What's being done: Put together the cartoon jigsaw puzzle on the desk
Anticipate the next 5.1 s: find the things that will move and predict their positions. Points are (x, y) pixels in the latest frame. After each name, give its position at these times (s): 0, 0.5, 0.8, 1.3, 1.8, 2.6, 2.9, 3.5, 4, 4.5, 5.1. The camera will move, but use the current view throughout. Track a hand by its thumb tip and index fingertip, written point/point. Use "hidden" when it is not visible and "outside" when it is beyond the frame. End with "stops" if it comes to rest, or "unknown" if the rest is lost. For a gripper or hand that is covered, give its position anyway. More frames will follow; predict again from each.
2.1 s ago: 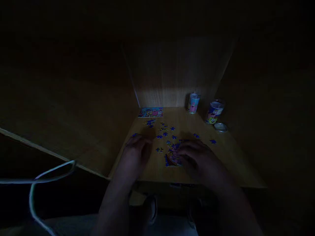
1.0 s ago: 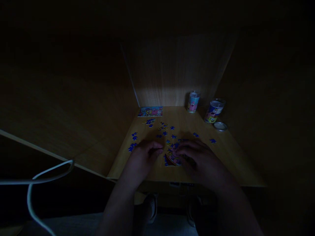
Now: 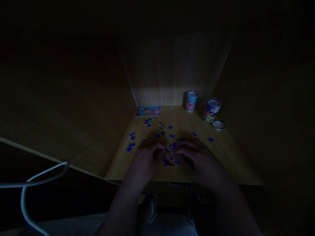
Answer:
left hand: (163, 151)/(167, 152) (168, 156)/(171, 156) (171, 160)/(173, 161) (168, 153)/(170, 141) (159, 147)/(160, 136) (160, 147)/(162, 142) (160, 148)/(161, 144) (159, 146)/(155, 138) (165, 152)/(165, 138) (168, 154)/(168, 138) (169, 154)/(169, 141)
right hand: (178, 158)/(173, 155) (179, 158)/(172, 157) (179, 157)/(174, 156) (181, 152)/(182, 155) (181, 150)/(183, 155) (181, 151)/(181, 154) (181, 151)/(181, 154) (181, 151)/(181, 155) (181, 151)/(181, 154) (181, 151)/(181, 154) (182, 151)/(180, 152)

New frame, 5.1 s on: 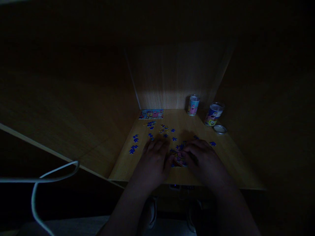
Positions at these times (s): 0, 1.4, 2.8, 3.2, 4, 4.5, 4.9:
left hand: (172, 156)/(173, 144) (162, 150)/(166, 146) (163, 150)/(164, 149) (163, 150)/(163, 149) (163, 149)/(162, 146) (153, 144)/(149, 132) unknown
right hand: (185, 153)/(183, 155) (194, 152)/(186, 149) (199, 148)/(191, 142) (229, 149)/(226, 140) (217, 151)/(208, 143) (214, 152)/(205, 141) (209, 149)/(202, 138)

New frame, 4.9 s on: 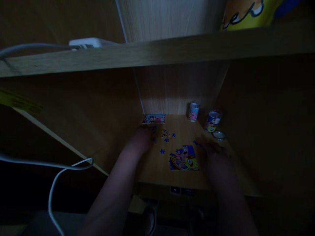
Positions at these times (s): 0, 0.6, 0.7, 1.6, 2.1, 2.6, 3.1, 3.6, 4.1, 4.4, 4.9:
blue puzzle piece: hidden hidden hidden (166, 131) (173, 146) (172, 151) (173, 153) stops
right hand: (208, 154)/(202, 144) (204, 153)/(201, 143) (204, 153)/(201, 143) (204, 153)/(202, 145) (184, 156)/(181, 155) (182, 157)/(179, 157) stops

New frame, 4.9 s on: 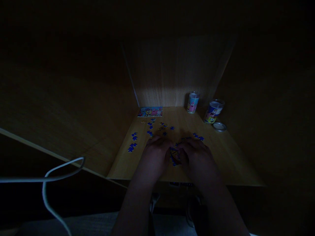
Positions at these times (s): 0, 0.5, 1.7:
left hand: (167, 148)/(173, 149) (174, 160)/(175, 166) (165, 155)/(169, 159)

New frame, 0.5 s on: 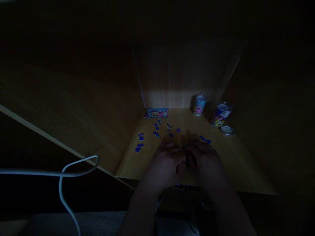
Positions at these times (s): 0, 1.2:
left hand: (181, 162)/(183, 167) (172, 156)/(176, 160)

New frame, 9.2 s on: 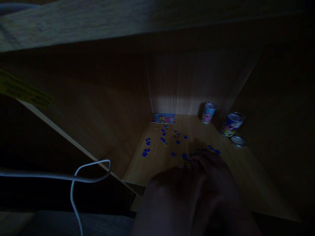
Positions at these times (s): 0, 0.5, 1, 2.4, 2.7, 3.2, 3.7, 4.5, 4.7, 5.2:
blue puzzle piece: (145, 154) hidden hidden (166, 152) (166, 152) (166, 150) (178, 145) (175, 139) (172, 139) (159, 135)
right hand: (196, 162)/(192, 161) (196, 161)/(192, 160) (195, 161)/(192, 160) (214, 154)/(213, 152) (213, 155)/(212, 152) (212, 155)/(211, 152) (212, 155)/(210, 153) (236, 154)/(230, 152) (245, 154)/(241, 155) (227, 157)/(224, 152)

